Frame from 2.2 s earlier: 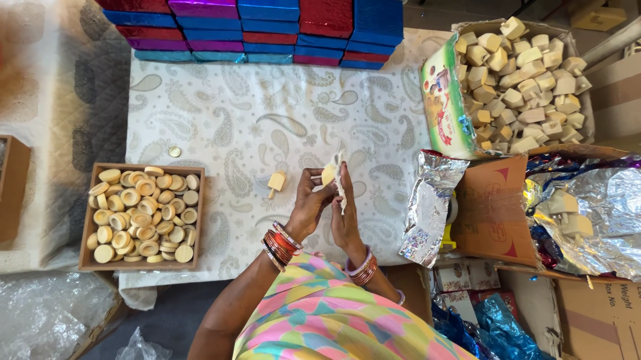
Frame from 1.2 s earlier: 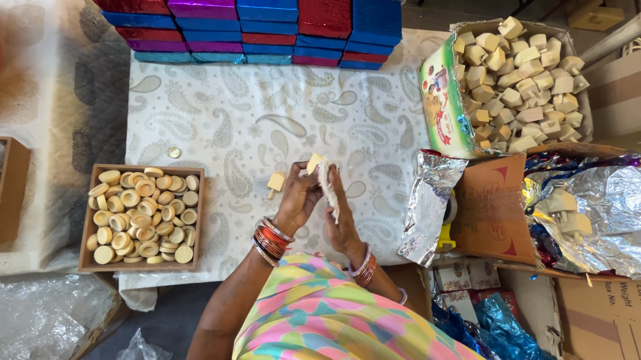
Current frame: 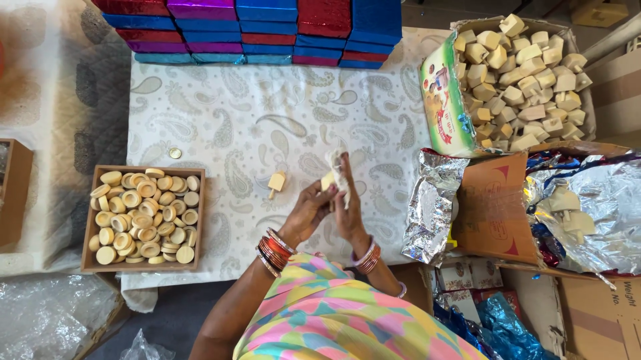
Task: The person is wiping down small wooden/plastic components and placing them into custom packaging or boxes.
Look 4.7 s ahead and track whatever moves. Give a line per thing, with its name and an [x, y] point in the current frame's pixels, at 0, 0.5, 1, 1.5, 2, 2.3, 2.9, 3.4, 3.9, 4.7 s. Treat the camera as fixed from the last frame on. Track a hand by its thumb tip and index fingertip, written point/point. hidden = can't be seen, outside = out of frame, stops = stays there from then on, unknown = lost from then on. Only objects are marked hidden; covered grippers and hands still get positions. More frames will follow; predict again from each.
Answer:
wooden spinning top: [330, 181] [338, 186] [331, 187] [336, 190] [334, 186] [315, 180] [334, 187] [339, 187] [336, 184] [318, 169]
white wiping cloth: [340, 177] [348, 170] [335, 172] [342, 170] [337, 168] [324, 183] [341, 170] [348, 171] [347, 170] [330, 188]
left hand: [329, 188]/[336, 182] [333, 187]/[333, 180] [327, 188]/[331, 184] [329, 190]/[333, 185] [329, 187]/[334, 184] [318, 184]/[319, 176] [327, 186]/[335, 183] [338, 197]/[338, 177] [336, 195]/[337, 175] [321, 181]/[320, 166]
right hand: [341, 191]/[345, 159] [355, 185]/[345, 191] [342, 188]/[343, 157] [352, 178]/[344, 157] [340, 188]/[347, 157] [324, 204]/[332, 173] [345, 184]/[350, 155] [356, 187]/[338, 185] [347, 190]/[337, 188] [329, 208]/[337, 172]

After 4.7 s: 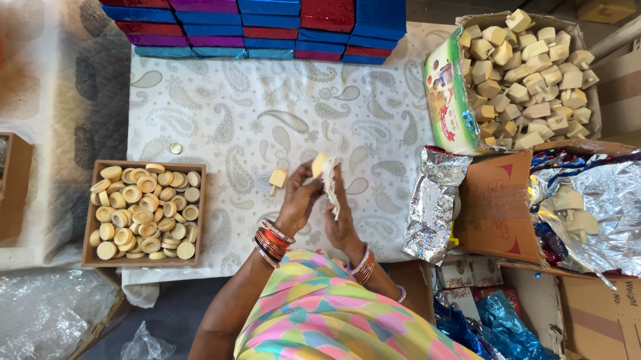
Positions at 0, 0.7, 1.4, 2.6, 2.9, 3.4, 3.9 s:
wooden spinning top: [319, 165] [336, 182] [318, 172] [335, 190] [315, 165] [317, 172] [316, 172]
white wiping cloth: [330, 185] [346, 167] [333, 191] [337, 171] [326, 191] [331, 199] [330, 190]
left hand: [322, 177]/[321, 163] [335, 189]/[340, 179] [315, 175]/[320, 168] [327, 189]/[332, 181] [315, 175]/[317, 167] [322, 180]/[323, 165] [319, 182]/[318, 167]
right hand: [330, 205]/[338, 168] [347, 184]/[349, 156] [332, 204]/[332, 190] [347, 193]/[347, 160] [326, 210]/[334, 175] [334, 210]/[330, 213] [332, 207]/[335, 178]

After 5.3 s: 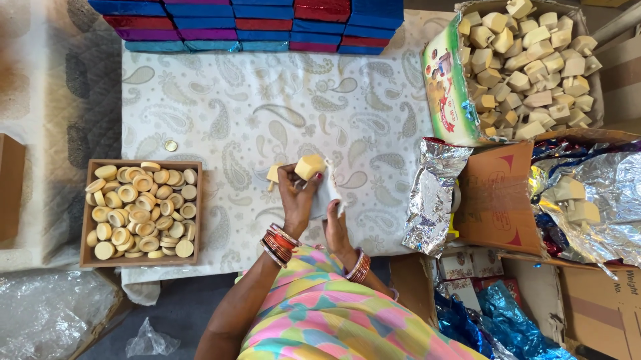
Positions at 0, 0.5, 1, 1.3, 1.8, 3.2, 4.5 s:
wooden spinning top: [309, 167] [310, 189] [303, 192] [297, 184] stops
wooden spinning top: [273, 174] [273, 174] [273, 174] [275, 165] [283, 177] hidden [270, 204]
white wiping cloth: [330, 188] [346, 190] [366, 179] [371, 175] stops
silver and red foil sheet: [434, 195] [434, 195] [434, 195] [434, 195] [434, 195] [439, 178] [425, 186]
left hand: [319, 175]/[302, 166] [310, 191]/[307, 187] [299, 193]/[293, 186] [285, 185]/[283, 174] [277, 190]/[282, 169] [294, 199]/[295, 181] [400, 181]/[398, 160]
right hand: [333, 204]/[328, 205] [366, 181]/[351, 188] [391, 179]/[380, 179] [374, 189]/[397, 183] [334, 215]/[342, 195] [432, 184]/[437, 172] [390, 203]/[393, 186]

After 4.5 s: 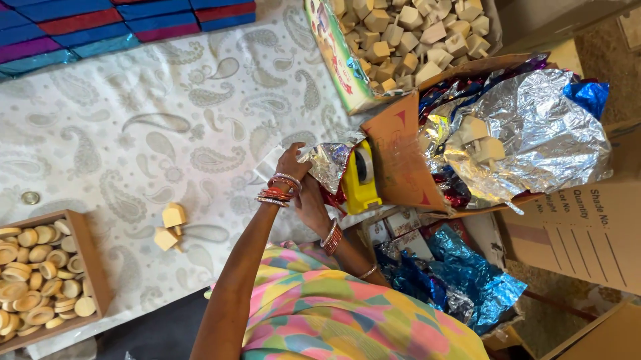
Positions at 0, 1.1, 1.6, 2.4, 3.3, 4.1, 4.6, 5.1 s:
silver and red foil sheet: [330, 165] [327, 172] [313, 171] [252, 188] [178, 116] [248, 151] [238, 163] [244, 166]
left hand: [308, 165]/[301, 142] [297, 152]/[295, 152] [276, 148]/[273, 150] [204, 182]/[208, 184] [205, 152]/[205, 145] [257, 196]/[242, 168] [225, 187]/[204, 174] [220, 190]/[218, 171]
right hand: [295, 196]/[291, 178] [350, 182]/[381, 151] [350, 182]/[381, 154] [276, 196]/[264, 173] [280, 182]/[278, 157] [311, 154]/[307, 149] [299, 164]/[301, 146] [263, 185]/[264, 162]

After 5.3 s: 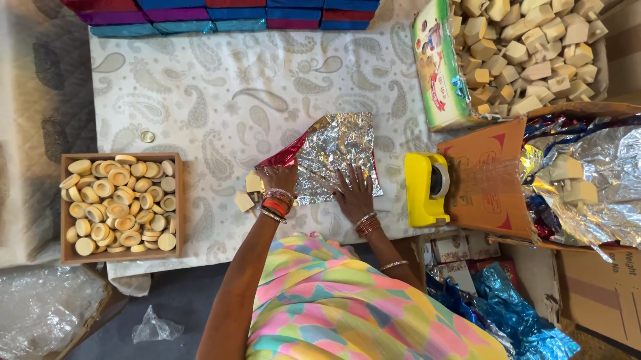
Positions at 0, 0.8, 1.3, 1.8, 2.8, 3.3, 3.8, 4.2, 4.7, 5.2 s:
silver and red foil sheet: [325, 158] [322, 163] [321, 164] [303, 163] [313, 164] [309, 160] [317, 162] [320, 168] [330, 166] [324, 169]
printed box lid with pink sides: hidden hidden hidden [492, 243] [465, 280] [482, 273] [393, 235] [316, 169] [327, 169] [319, 178]
white box tray: hidden hidden hidden [492, 243] [465, 280] [482, 273] [393, 235] [316, 169] [327, 169] [319, 178]
left hand: [292, 183]/[294, 157] [279, 170]/[276, 150] [282, 177]/[272, 155] [280, 220]/[254, 164] [282, 203]/[277, 156] [277, 206]/[267, 156] [282, 212]/[273, 159] [277, 208]/[272, 158] [292, 190]/[281, 154] [281, 183]/[279, 153]
right hand: [335, 191]/[339, 168] [330, 202]/[333, 175] [344, 225]/[351, 201] [454, 259]/[469, 254] [460, 273]/[476, 268] [482, 281]/[502, 288] [394, 248]/[416, 233] [338, 173]/[356, 161] [333, 180]/[353, 164] [330, 189]/[341, 162]

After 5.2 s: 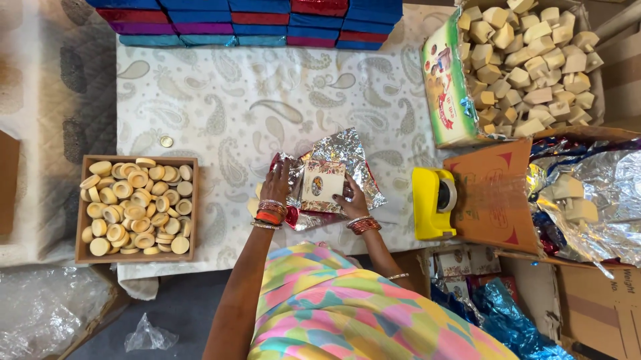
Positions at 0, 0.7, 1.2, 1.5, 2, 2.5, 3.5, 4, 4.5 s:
silver and red foil sheet: [329, 178] [327, 181] [324, 185] [321, 187] [322, 180] [321, 177] [334, 188] [342, 188] [340, 190]
printed box lid with pink sides: [322, 186] [320, 187] [325, 184] [322, 187] [317, 195] [322, 198] [324, 219] [334, 220] [392, 139]
white box tray: [322, 186] [320, 187] [325, 184] [322, 187] [317, 193] [321, 189] [324, 204] [322, 189] [322, 189]
left hand: [285, 189]/[285, 160] [292, 195]/[299, 177] [294, 193]/[299, 190] [292, 188]/[297, 171] [293, 181]/[295, 171] [297, 181]/[299, 179] [320, 201]/[312, 198] [304, 175]/[298, 171] [310, 189]/[294, 164]
right hand: [333, 197]/[345, 172] [337, 194]/[342, 184] [333, 188]/[345, 178] [329, 185]/[341, 166] [330, 192]/[335, 170] [335, 198]/[341, 175] [332, 227]/[335, 202] [347, 230]/[345, 213] [395, 161]/[408, 155]

